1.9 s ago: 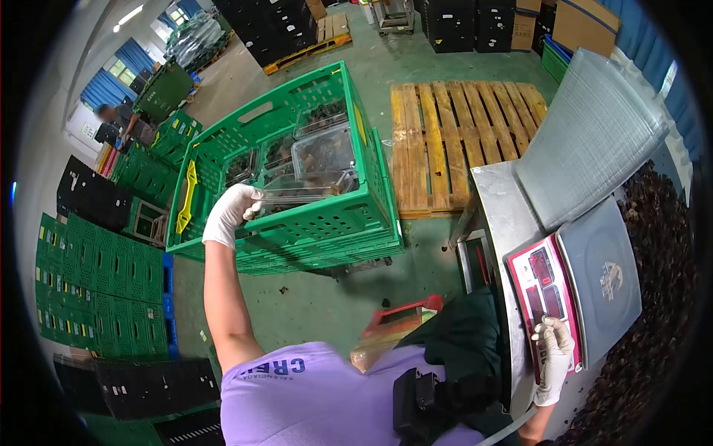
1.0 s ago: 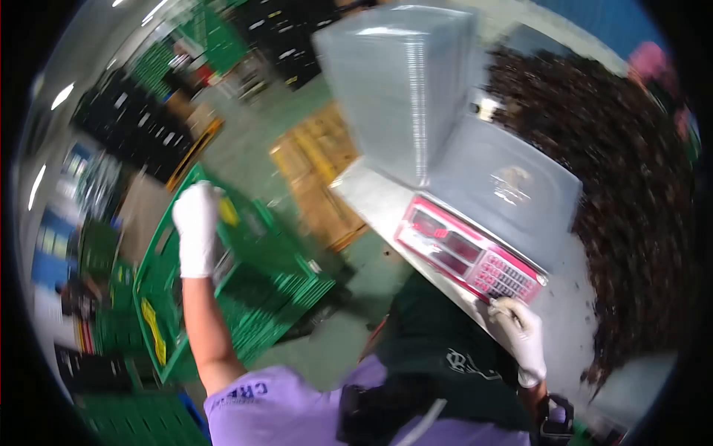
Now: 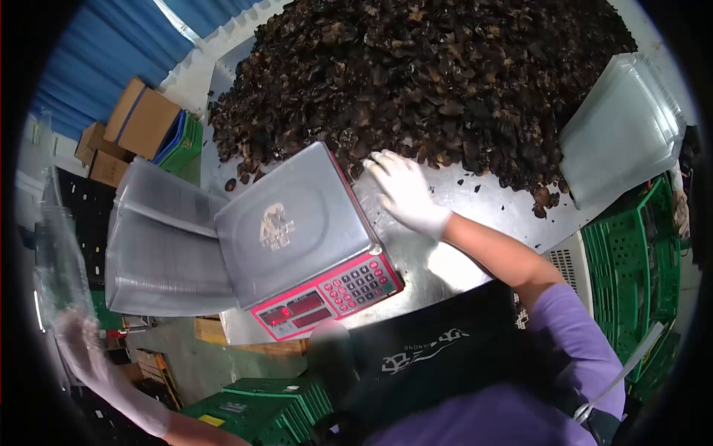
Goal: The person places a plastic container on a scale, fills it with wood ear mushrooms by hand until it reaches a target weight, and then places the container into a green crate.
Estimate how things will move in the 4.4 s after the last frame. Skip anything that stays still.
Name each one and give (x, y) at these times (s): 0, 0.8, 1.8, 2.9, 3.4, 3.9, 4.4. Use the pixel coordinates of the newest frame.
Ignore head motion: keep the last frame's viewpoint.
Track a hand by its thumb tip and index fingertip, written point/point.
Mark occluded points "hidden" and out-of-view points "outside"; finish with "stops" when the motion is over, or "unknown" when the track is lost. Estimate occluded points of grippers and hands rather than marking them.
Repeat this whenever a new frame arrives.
open clear plastic clamshell container: (61, 245) (286, 229) (304, 225) stops
handful of dark wood ear mushrooms: hidden hidden hidden (439, 229) (439, 222) (448, 215) (455, 223)
left hand: (82, 322)/(75, 310) (388, 293)/(379, 266) (480, 220)/(477, 203) (432, 235)/(428, 224) (405, 181)/(404, 184) (451, 242)/(451, 224) (446, 218)/(451, 205)
right hand: (384, 193)/(369, 162) (468, 192)/(459, 170) (492, 229)/(496, 207) (437, 178)/(430, 169) (535, 258)/(534, 252) (506, 197)/(510, 179) (473, 223)/(471, 209)

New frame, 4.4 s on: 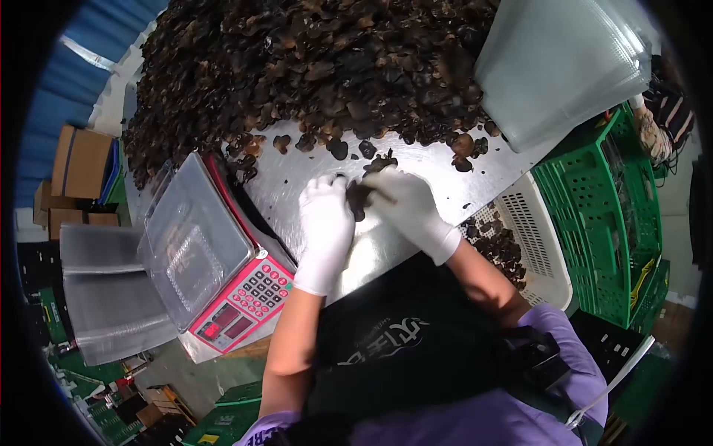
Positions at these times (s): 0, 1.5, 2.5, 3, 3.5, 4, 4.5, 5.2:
handful of dark wood ear mushrooms: (358, 197) (319, 206) (324, 213) stops
left hand: (339, 198)/(343, 181) (368, 219)/(356, 198) (368, 166)/(360, 148) (377, 163)/(364, 151) (394, 161)/(395, 154) (453, 225)/(421, 183) (405, 283)/(420, 253) (374, 241)/(323, 209)
right hand: (369, 198)/(363, 182) (357, 158)/(355, 152) (423, 199)/(409, 178) (494, 195)/(499, 181) (462, 161)/(483, 132) (523, 221)/(534, 204) (427, 195)/(426, 179) (367, 164)/(364, 137)

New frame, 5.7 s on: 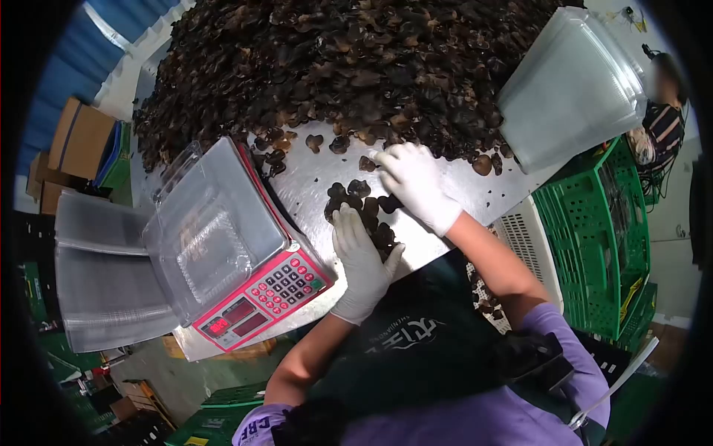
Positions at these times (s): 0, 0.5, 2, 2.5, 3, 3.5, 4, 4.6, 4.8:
left hand: (402, 245)/(353, 211) (402, 247)/(352, 210) (478, 264)/(478, 255) (397, 194)/(380, 181) (433, 197)/(426, 191) (409, 166)/(407, 151) (371, 161)/(368, 156) (380, 159)/(381, 145) (381, 154)/(379, 145)
right hand: (382, 174)/(378, 158) (482, 242)/(483, 229) (503, 168)/(495, 159) (428, 205)/(422, 187) (473, 191)/(474, 185) (484, 201)/(487, 190) (468, 151)/(465, 145) (440, 192)/(435, 179) (427, 165)/(426, 159)

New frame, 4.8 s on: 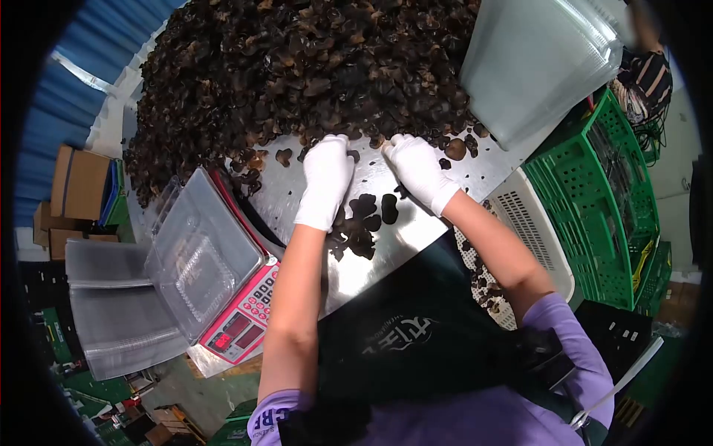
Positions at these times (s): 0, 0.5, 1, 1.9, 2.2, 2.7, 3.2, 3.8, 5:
handful of dark wood ear mushrooms: (358, 225) (358, 225) (358, 225) (358, 225) (358, 225) (358, 225) (358, 225) (358, 210) (358, 216)
left hand: (346, 157)/(343, 148) (328, 198)/(329, 185) (378, 147)/(365, 139) (351, 268)/(343, 251) (349, 266)/(335, 252) (333, 252)/(321, 252) (417, 240)/(419, 214) (358, 230)/(365, 210) (380, 191)/(374, 167)
right hand: (395, 160)/(394, 154) (361, 168)/(359, 164) (528, 221)/(529, 210) (403, 187)/(400, 174) (407, 182)/(403, 164) (434, 173)/(431, 164) (472, 183)/(471, 178) (429, 147)/(429, 138) (466, 204)/(468, 192)

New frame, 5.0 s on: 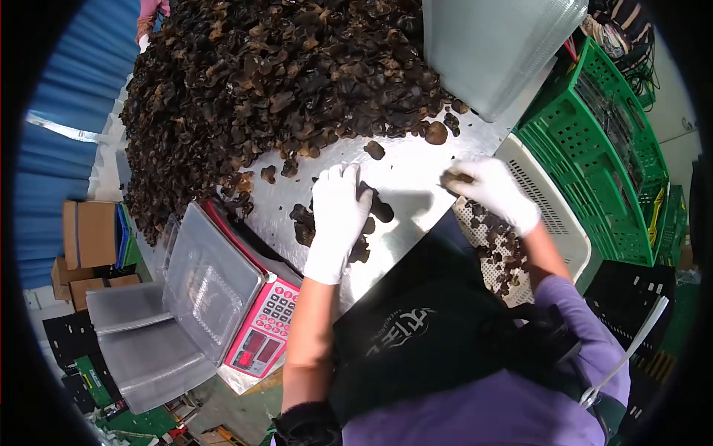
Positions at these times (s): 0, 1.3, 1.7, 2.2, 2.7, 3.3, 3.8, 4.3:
handful of dark wood ear mushrooms: (342, 222) (354, 214) (351, 216) (340, 217) (339, 209) (353, 190) (192, 318) (205, 311)
left hand: (364, 191)/(354, 167) (331, 173)/(327, 167) (327, 190)/(328, 177) (344, 261)/(307, 221) (349, 251)/(288, 189) (362, 207)/(337, 180) (211, 324)/(176, 303) (205, 345)/(159, 335)
right hand: (454, 188)/(454, 175) (423, 132)/(433, 125) (486, 181)/(496, 168) (397, 191)/(400, 172) (374, 241)/(355, 171) (354, 210)/(347, 172) (210, 312)/(184, 290) (227, 208)/(204, 189)

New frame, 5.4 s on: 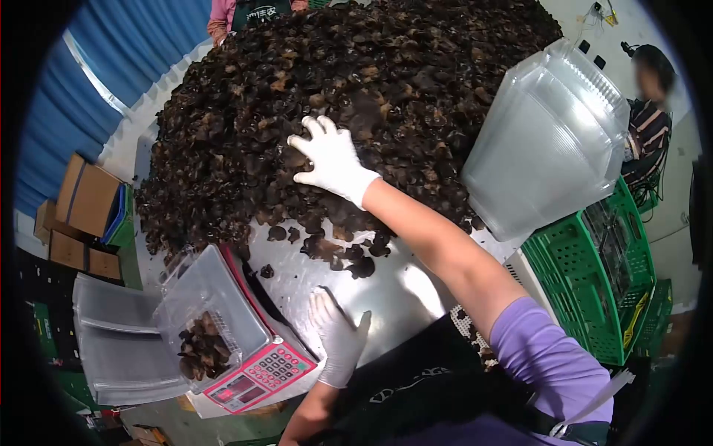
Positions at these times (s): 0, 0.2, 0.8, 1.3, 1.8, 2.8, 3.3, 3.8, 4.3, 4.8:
small clump of wood ear mushrooms: hidden hidden hidden hidden hidden (363, 281) (367, 282) (408, 268) (444, 250) (432, 275)
left hand: (368, 316)/(322, 291) (364, 316)/(318, 293) (361, 315)/(309, 295) (353, 315)/(304, 295) (350, 313)/(306, 295) (343, 314)/(308, 295) (312, 272)/(299, 265) (324, 323)/(329, 315) (361, 309)/(358, 304) (404, 285)/(406, 278)
right hand: (301, 177)/(295, 139) (320, 215)/(313, 185) (385, 280)/(388, 243) (384, 292)/(381, 272) (305, 259)/(302, 246) (430, 230)/(398, 242) (378, 295)/(364, 271) (406, 256)/(395, 254) (460, 253)/(435, 234) (423, 286)/(421, 265)

